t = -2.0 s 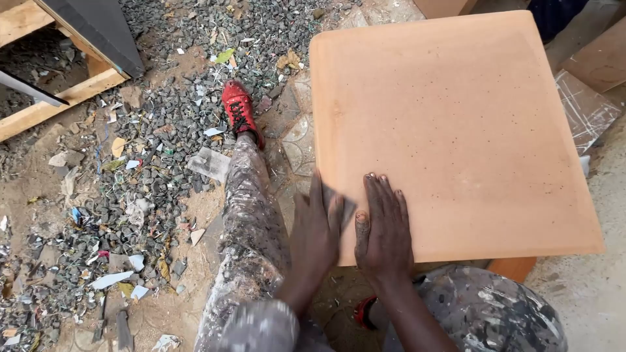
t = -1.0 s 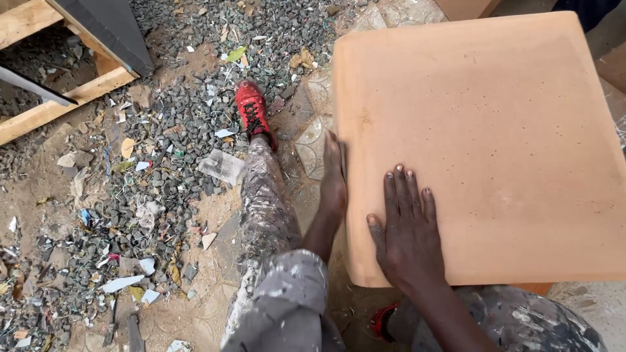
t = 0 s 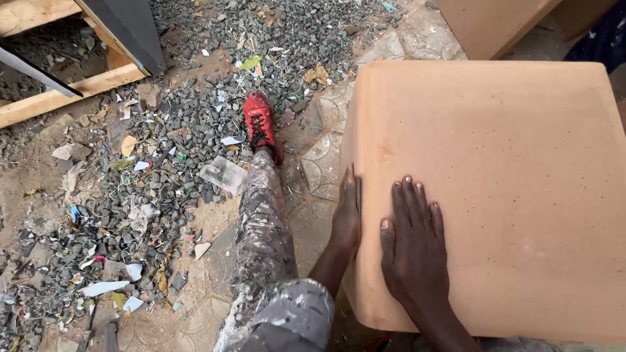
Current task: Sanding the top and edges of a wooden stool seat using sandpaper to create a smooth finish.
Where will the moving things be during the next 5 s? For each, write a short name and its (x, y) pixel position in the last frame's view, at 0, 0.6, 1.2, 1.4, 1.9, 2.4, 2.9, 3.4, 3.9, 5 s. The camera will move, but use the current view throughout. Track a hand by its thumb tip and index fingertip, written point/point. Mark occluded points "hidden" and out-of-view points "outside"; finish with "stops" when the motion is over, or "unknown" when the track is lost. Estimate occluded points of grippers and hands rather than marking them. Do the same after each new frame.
tan wooden stool: (499, 196) (503, 203) (506, 188) (499, 196) (501, 195) (506, 206) (508, 225) (525, 236) (522, 227) (510, 187)
folded dark sandpaper: (357, 193) (373, 277) (367, 274) (363, 163) (359, 194) (368, 259) (367, 270) (427, 336) (377, 227) (352, 114)
left hand: (349, 183)/(352, 168) (370, 273)/(358, 245) (361, 261)/(353, 237) (356, 147)/(348, 135) (354, 183)/(347, 170) (382, 262)/(357, 234) (383, 279)/(355, 248) (448, 328)/(398, 298) (386, 215)/(382, 210) (355, 109)/(341, 102)
right hand: (386, 226)/(398, 188) (387, 239)/(396, 203) (399, 222)/(404, 187) (391, 226)/(398, 188) (391, 226)/(398, 188) (400, 224)/(405, 194) (400, 322)/(488, 347) (501, 346)/(488, 328) (476, 268)/(481, 240) (402, 175)/(392, 149)

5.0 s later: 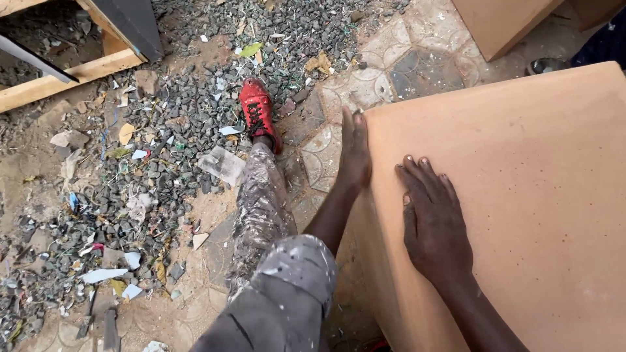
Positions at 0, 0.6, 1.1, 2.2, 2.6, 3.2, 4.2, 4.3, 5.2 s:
tan wooden stool: (528, 225) (537, 230) (548, 229) (563, 246) (536, 245) (538, 241) (558, 249) (535, 242) (523, 250)
folded dark sandpaper: (357, 121) (359, 106) (380, 110) (384, 119) (391, 187) (356, 150) (424, 301) (411, 263) (413, 242)
left hand: (360, 118)/(345, 106) (360, 106)/(348, 93) (394, 110)/(370, 81) (398, 134)/(407, 106) (403, 205)/(417, 181) (364, 135)/(341, 131) (439, 322)/(420, 272) (418, 279)/(413, 236) (419, 258)/(424, 218)
right hand: (407, 199)/(398, 168) (415, 204)/(412, 170) (429, 208)/(427, 168) (478, 209)/(466, 163) (484, 203)/(462, 163) (440, 202)/(431, 162) (494, 200)/(464, 163) (508, 219)/(478, 183) outside

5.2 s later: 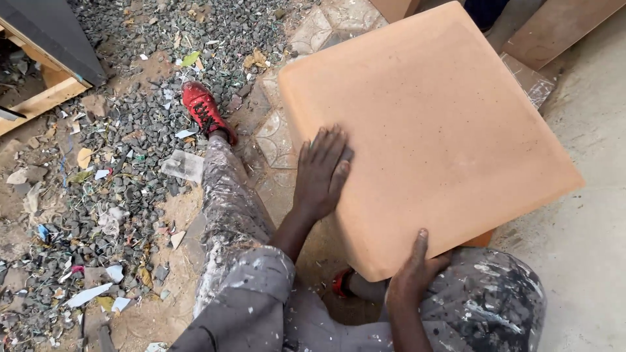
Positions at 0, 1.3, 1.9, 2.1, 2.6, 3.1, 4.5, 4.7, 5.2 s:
tan wooden stool: (423, 139) (410, 127) (411, 123) (414, 116) (429, 121) (422, 119) (409, 120) stops
folded dark sandpaper: (339, 154) (328, 237) (321, 202) (312, 126) (324, 94) (326, 131) (331, 195) (329, 166) (338, 194)
left hand: (345, 163)/(343, 133) (342, 235)/(314, 230) (338, 208)/(312, 187) (332, 131)/(303, 109) (337, 107)/(327, 76) (342, 147)/(346, 124) (352, 216)/(354, 188) (343, 184)/(348, 157) (345, 213)/(350, 181)
right hand: (423, 237)/(449, 239) (342, 191)/(339, 159) (342, 195)/(335, 159) (348, 182)/(337, 155) (387, 186)/(379, 151) (380, 188)/(370, 152) (367, 183)/(358, 153) (364, 184)/(357, 152) (354, 130)/(347, 105)

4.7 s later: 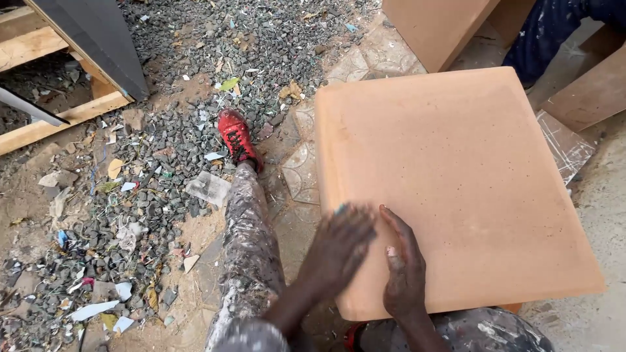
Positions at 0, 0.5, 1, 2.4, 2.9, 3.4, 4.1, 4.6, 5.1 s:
tan wooden stool: (448, 191) (449, 193) (442, 182) (437, 169) (435, 170) (437, 175) (433, 179) (431, 167) (429, 169)
folded dark sandpaper: (352, 223) (359, 255) (333, 168) (326, 152) (350, 232) (348, 253) (346, 234) (324, 195) (321, 158)
left hand: (365, 245)/(373, 216) (365, 279)/(373, 243) (347, 186)/(355, 161) (337, 155)/(320, 137) (366, 259)/(374, 229) (366, 283)/(373, 253) (353, 259)/(370, 237) (327, 199)/(317, 183) (326, 163)/(317, 144)
right hand: (390, 253)/(385, 215) (385, 194)/(380, 165) (361, 185)/(365, 159) (361, 184)/(365, 155) (397, 180)/(384, 156) (396, 178)/(382, 154) (388, 178)/(374, 155) (366, 179)/(363, 154) (363, 183)/(361, 155)

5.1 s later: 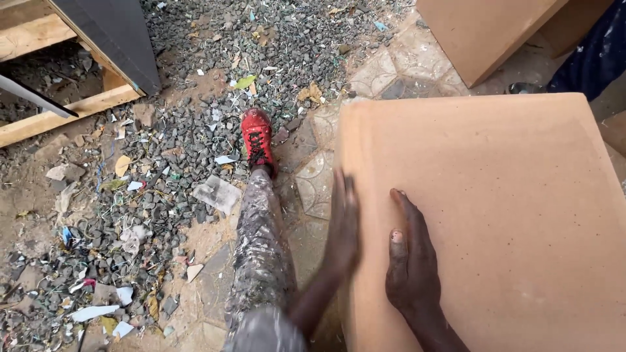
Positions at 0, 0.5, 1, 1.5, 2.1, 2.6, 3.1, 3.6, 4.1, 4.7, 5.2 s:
tan wooden stool: (484, 230) (489, 246) (499, 267) (511, 286) (492, 247) (475, 255) (499, 253) (461, 220) (456, 221) (445, 223) (460, 223)
folded dark sandpaper: (347, 191) (354, 139) (382, 211) outside outside outside outside outside outside outside outside
left hand: (354, 200)/(344, 171) (361, 147)/(348, 122) (389, 232)/(395, 198) outside/(408, 346) outside/(407, 329) outside outside outside outside outside outside
right hand: (398, 235)/(397, 197) (402, 236)/(397, 198) (437, 257)/(413, 214) outside/(444, 310) outside/(465, 331) outside outside (558, 347)/(541, 336) outside/(508, 326) (581, 346)/(579, 329) outside/(602, 331)

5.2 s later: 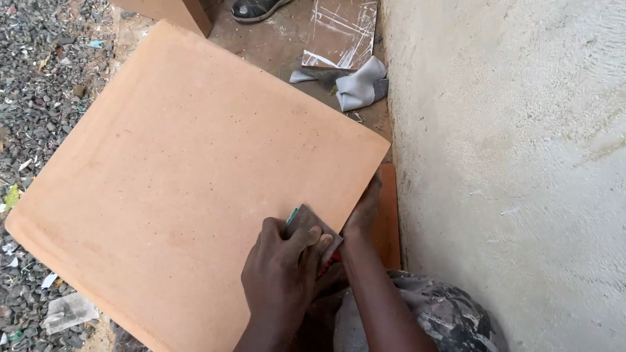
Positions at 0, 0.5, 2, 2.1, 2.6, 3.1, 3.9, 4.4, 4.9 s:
tan wooden stool: (196, 186) (197, 190) (182, 177) (184, 183) (201, 177) (206, 190) (220, 166) (220, 181) (210, 188)
folded dark sandpaper: (313, 231) (308, 245) (200, 276) (206, 273) (294, 185) (223, 295) (228, 215) (186, 245) (274, 79)
left hand: (328, 237)/(316, 244) (319, 254)/(311, 248) (216, 295)/(204, 267) (222, 295)/(212, 261) (310, 219)/(315, 175) (246, 333)/(240, 288) (251, 250)/(247, 203) (211, 281)/(198, 233) (298, 106)/(283, 64)
right hand: (379, 167)/(366, 164) (339, 167)/(333, 166) (359, 170)/(339, 165) (361, 170)/(355, 165) (399, 124)/(370, 125) (368, 125)/(369, 133) (344, 109)/(366, 100) (327, 106)/(357, 110) (321, 96)/(339, 100)

